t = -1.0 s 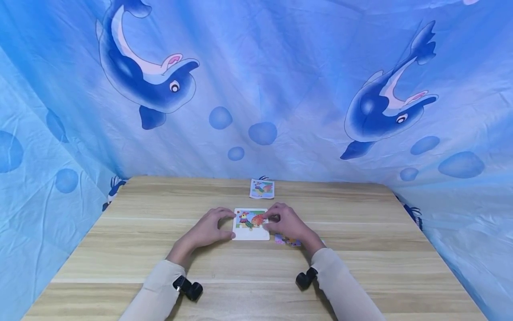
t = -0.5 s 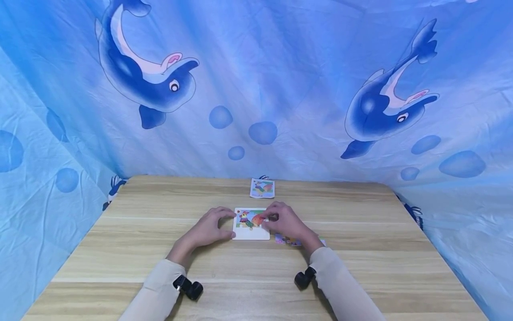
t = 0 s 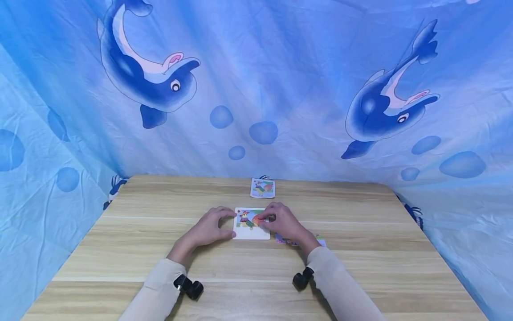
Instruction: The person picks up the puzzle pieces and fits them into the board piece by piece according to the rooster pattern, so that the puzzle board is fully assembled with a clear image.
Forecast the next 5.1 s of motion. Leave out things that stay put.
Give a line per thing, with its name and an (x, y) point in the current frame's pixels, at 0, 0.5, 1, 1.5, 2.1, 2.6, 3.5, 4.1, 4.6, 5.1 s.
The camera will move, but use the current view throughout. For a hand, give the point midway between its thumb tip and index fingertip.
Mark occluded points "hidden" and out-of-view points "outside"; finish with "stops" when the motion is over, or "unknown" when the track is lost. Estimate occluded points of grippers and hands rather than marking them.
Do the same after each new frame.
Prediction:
purple and green corner puzzle piece: (280, 238) (280, 238) (280, 237) (280, 238) (280, 238) (278, 237) (245, 230) (242, 231) stops
right hand: (253, 224) (268, 228) (280, 242) (280, 243) (280, 243) (277, 240) (244, 231) (240, 233) (240, 233) (235, 233)

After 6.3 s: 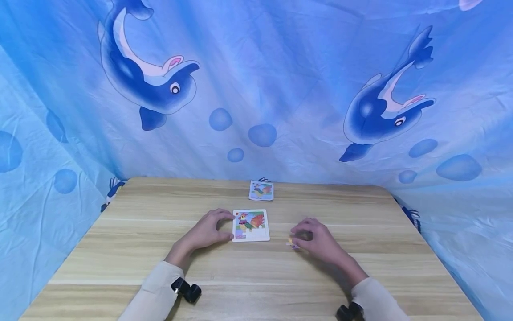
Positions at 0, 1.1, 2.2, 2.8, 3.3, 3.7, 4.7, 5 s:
yellow and purple puzzle piece: (295, 243) (295, 243) (262, 234) (251, 233) stops
right hand: (287, 240) (293, 246) (260, 239) (247, 235) (247, 236) (246, 234) (252, 234) (280, 236)

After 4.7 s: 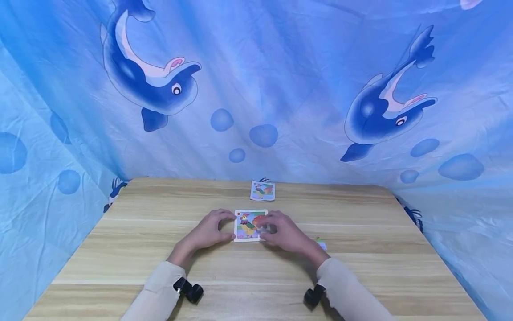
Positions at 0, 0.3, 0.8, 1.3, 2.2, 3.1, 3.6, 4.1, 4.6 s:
lavender and green corner puzzle piece: (321, 244) (321, 245) (321, 245) (321, 245) (309, 236) (267, 233) (262, 233) stops
right hand: (254, 234) (281, 236) (316, 247) (318, 248) (307, 239) (265, 236) (260, 235) stops

